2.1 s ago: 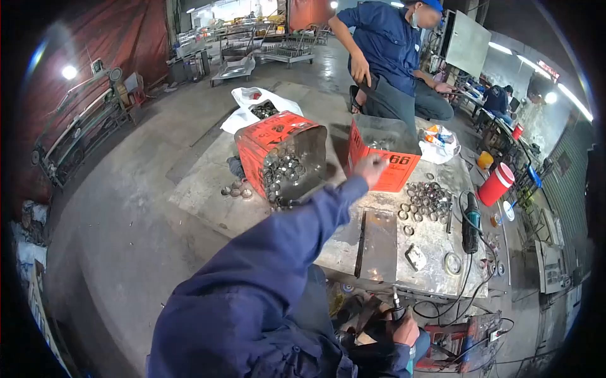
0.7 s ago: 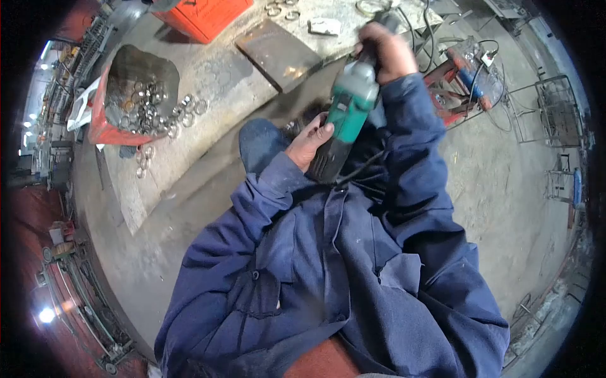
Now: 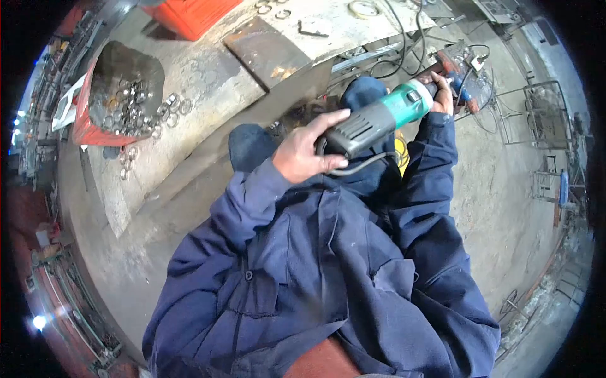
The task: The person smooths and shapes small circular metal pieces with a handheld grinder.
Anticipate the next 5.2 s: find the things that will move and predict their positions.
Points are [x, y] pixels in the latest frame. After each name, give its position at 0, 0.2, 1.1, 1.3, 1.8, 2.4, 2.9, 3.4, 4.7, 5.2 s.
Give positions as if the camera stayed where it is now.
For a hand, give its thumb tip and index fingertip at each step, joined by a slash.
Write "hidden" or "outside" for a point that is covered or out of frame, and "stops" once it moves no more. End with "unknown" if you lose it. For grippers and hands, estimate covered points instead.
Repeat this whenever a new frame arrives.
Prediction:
green and black die grinder: [401, 105] [395, 112] [378, 107] [343, 102] [323, 117] [306, 111] [299, 111] [301, 114] [315, 109] [314, 128]
worn whitish sanding sleeve: hidden hidden [433, 38] outside outside outside outside outside outside hidden
left hand: [346, 167]/[347, 116] [329, 174]/[347, 135] [333, 179]/[334, 137] [306, 24]/[309, 20] [318, 108]/[312, 74] [277, 18]/[295, 22] outside/[307, 22] [311, 7]/[311, 18] [339, 13]/[347, 17] [340, 18]/[336, 6]
right hand: [431, 73]/[431, 78] [426, 73]/[426, 77] [395, 54]/[394, 54] [345, 40]/[342, 35] [315, 47]/[316, 47] [283, 55]/[277, 47] [271, 63]/[273, 62] [285, 92]/[299, 67] outside outside/[326, 2]

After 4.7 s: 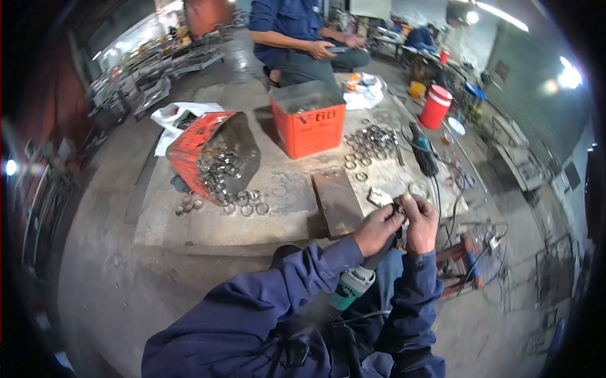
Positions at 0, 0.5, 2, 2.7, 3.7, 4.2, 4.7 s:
green and black die grinder: [362, 270] [355, 281] hidden [356, 284] [378, 230] [372, 231] [366, 261]
red sandpaper piece: hidden hidden hidden hidden hidden [456, 177] [401, 218]
left hand: [402, 215]/[406, 216] [402, 222]/[404, 209] [442, 306]/[437, 296] [407, 236]/[412, 230] [371, 192]/[370, 202] [367, 194]/[367, 203] [397, 219]/[396, 224]
right hand: [406, 197]/[399, 200] [407, 201]/[399, 203] [463, 252]/[474, 253] [513, 227]/[522, 220] [455, 177]/[457, 174] [452, 179]/[454, 179] [403, 226]/[399, 217]

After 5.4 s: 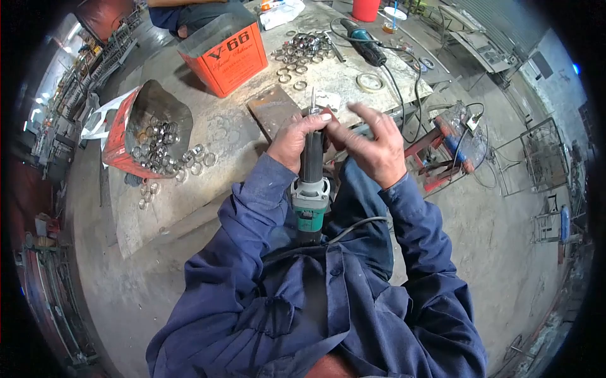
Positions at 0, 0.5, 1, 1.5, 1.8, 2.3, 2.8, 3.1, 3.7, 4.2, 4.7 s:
green and black die grinder: [311, 187] [320, 186] [311, 190] [324, 192] [327, 194] [328, 197] [334, 200] [335, 201] [333, 202] [333, 201] [333, 197]
red sandpaper piece: [329, 117] [337, 121] [344, 126] [372, 96] [362, 91] [366, 93] [376, 93] stops
left hand: [324, 117]/[332, 119] [341, 129]/[337, 123] [336, 132]/[331, 125] [339, 118]/[353, 126] [346, 122]/[357, 130] [353, 124]/[357, 132] [363, 129]/[363, 135] [368, 131]/[368, 136] [365, 131]/[363, 137] [367, 128]/[364, 136] [358, 126]/[362, 137]
right hand: [352, 140]/[339, 123] [349, 131]/[350, 115] [347, 133]/[345, 132] [371, 94]/[366, 98] [366, 84]/[360, 98] [366, 88]/[368, 105] [373, 92]/[378, 101] [380, 96]/[387, 100] [376, 95]/[378, 106] [378, 98]/[381, 107] [374, 99]/[372, 106]

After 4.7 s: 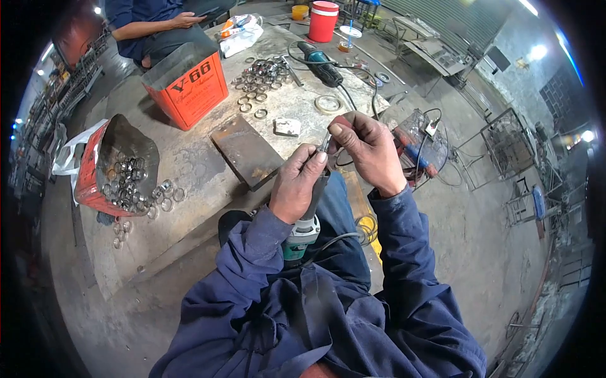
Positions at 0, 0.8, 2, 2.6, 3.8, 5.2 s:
green and black die grinder: [305, 223] [304, 225] [302, 223] [295, 227] [287, 231] [284, 225]
red sandpaper piece: [339, 123] [334, 131] [327, 138] [316, 137] [307, 143] [293, 136]
left hand: [321, 154]/[326, 163] [328, 159]/[322, 159] [312, 157]/[309, 156] [321, 166]/[310, 161] [310, 169]/[305, 164] [279, 152]/[306, 159]
right hand: [335, 127]/[333, 133] [330, 139]/[331, 139] [319, 155]/[325, 150] [307, 151]/[311, 146] [304, 158]/[303, 150] [291, 149]/[289, 144]

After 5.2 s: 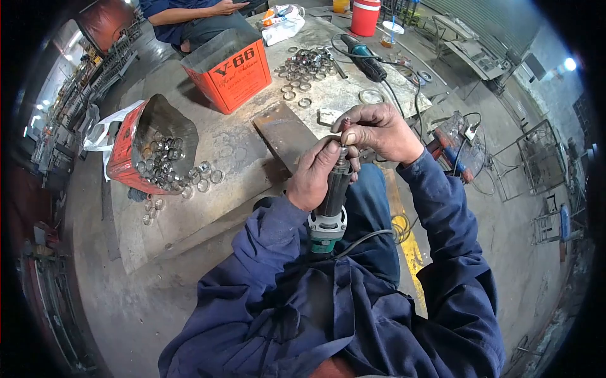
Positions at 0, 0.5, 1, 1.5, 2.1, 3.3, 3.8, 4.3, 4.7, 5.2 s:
green and black die grinder: [329, 215] [328, 207] [323, 185] [326, 167] [325, 193] [320, 206] [324, 209] [329, 212] [333, 211] [337, 212]
red sandpaper piece: [346, 126] [337, 115] [321, 108] [315, 106] [323, 112] [316, 120] [324, 124] [331, 127] [336, 127] [343, 129]
thin roll of tape: [371, 96] [371, 96] [372, 96] [373, 96] [367, 124] [330, 148] [337, 151] [340, 152] [345, 150] [345, 150]
left hand: [332, 140]/[356, 150] [333, 137]/[336, 140] [318, 120]/[327, 127] [314, 114]/[322, 123] [319, 124]/[328, 132] [312, 133]/[327, 143] [319, 138]/[334, 145] [326, 142]/[339, 151] [332, 143]/[345, 151] [337, 143]/[351, 154]
right hand: [344, 138]/[341, 134] [325, 122]/[341, 127] [361, 83]/[356, 90] [376, 110]/[376, 103] [392, 140]/[382, 132] [341, 170]/[350, 145] [347, 172]/[350, 151] [352, 173]/[361, 167] [356, 177]/[359, 166] [358, 180]/[360, 165]

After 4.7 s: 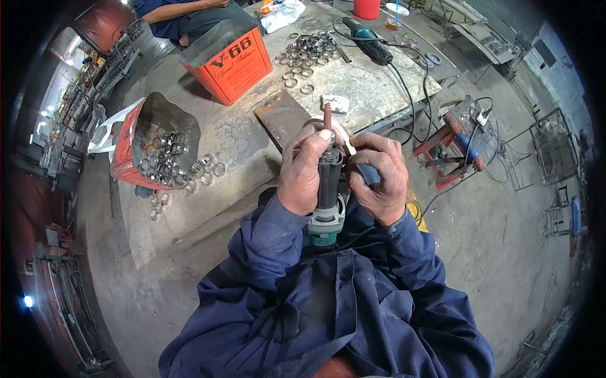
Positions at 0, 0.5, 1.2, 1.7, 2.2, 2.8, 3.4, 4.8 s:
red sandpaper piece: [328, 116] [336, 118] [337, 116] [344, 117] [337, 112] [330, 112] [315, 107] [342, 110]
thin roll of tape: [337, 142] [338, 141] [340, 141] [340, 142] [341, 141] [338, 143] [329, 141] [354, 135]
left hand: [323, 133]/[339, 141] [329, 133]/[347, 144] [333, 134]/[346, 140] [340, 133]/[354, 145] [332, 129]/[347, 139] [325, 128]/[340, 137] [310, 124]/[327, 134] [337, 127]/[347, 140]
right hand: [355, 169]/[356, 158] [357, 172]/[357, 156] [364, 155]/[369, 143] [365, 157]/[374, 142] [368, 166]/[376, 153] [356, 148]/[361, 141] [350, 158]/[352, 149] [371, 127]/[377, 122]

